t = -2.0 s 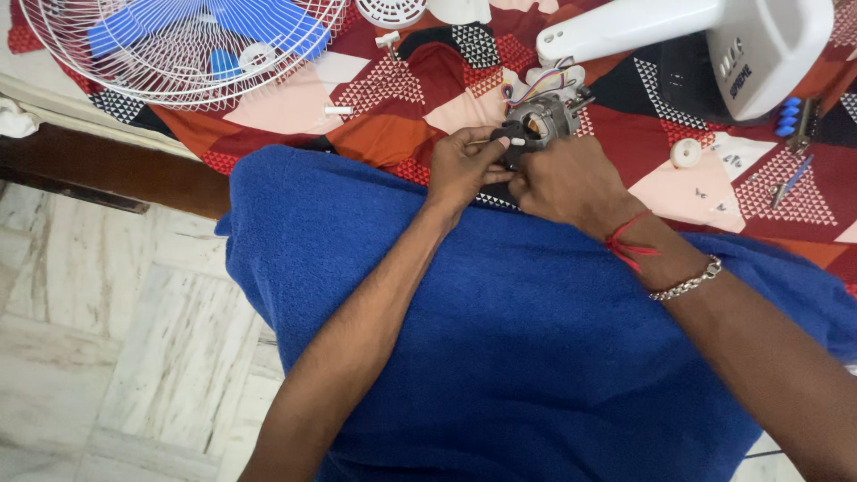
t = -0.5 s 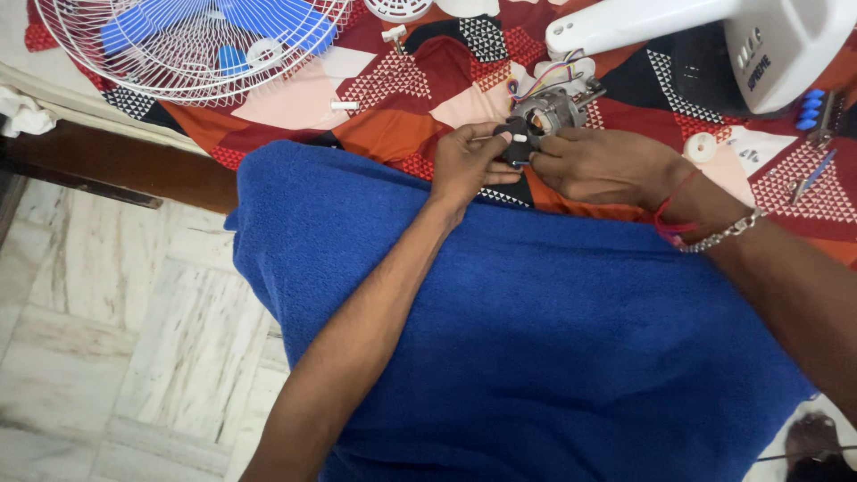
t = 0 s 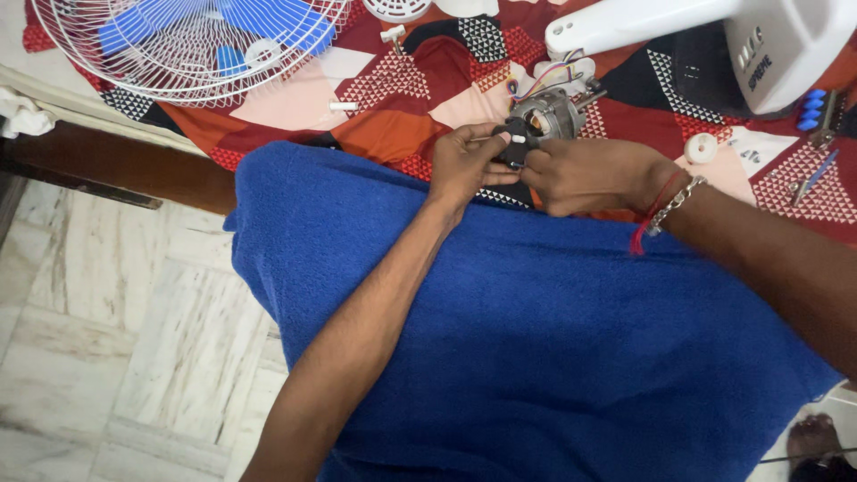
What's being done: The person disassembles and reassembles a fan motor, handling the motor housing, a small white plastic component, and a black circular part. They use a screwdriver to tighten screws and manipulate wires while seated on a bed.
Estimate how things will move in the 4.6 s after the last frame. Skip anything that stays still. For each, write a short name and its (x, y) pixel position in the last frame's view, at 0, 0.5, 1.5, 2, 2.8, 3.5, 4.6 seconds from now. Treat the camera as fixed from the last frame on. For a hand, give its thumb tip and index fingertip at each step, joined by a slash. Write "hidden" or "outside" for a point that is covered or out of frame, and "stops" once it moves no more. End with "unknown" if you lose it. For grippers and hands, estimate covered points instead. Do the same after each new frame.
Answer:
right hand: (561, 181)/(563, 172) (533, 194)/(539, 188) (534, 182)/(538, 169) (532, 192)/(525, 173) (540, 182)/(533, 171) (530, 190)/(525, 178) (519, 183)/(528, 166)

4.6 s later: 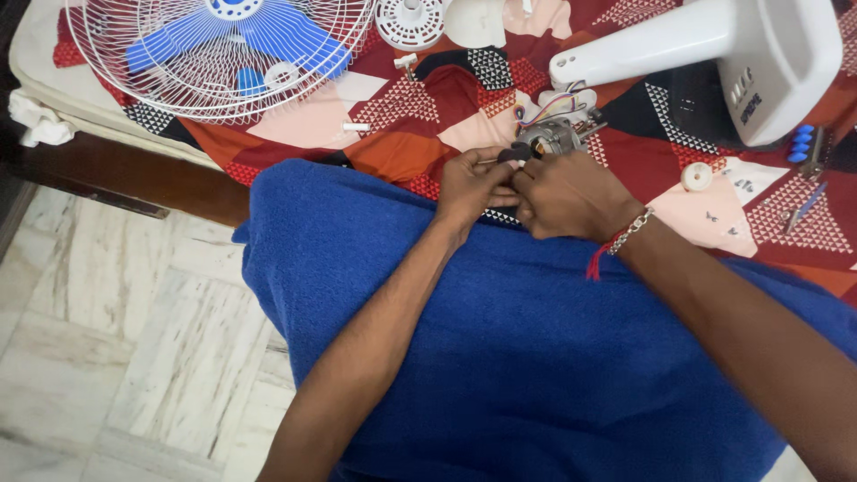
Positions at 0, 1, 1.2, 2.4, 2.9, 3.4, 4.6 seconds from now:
left hand: (510, 164)/(510, 156) (502, 157)/(503, 147) (504, 158)/(504, 146) (501, 157)/(501, 145) (493, 154)/(497, 146) (497, 155)/(500, 150) (495, 162)/(493, 148)
right hand: (525, 206)/(533, 190) (519, 208)/(529, 203) (515, 207)/(524, 206) (508, 212)/(514, 210) (504, 189)/(511, 199) (504, 199)/(514, 182) (508, 207)/(518, 206)

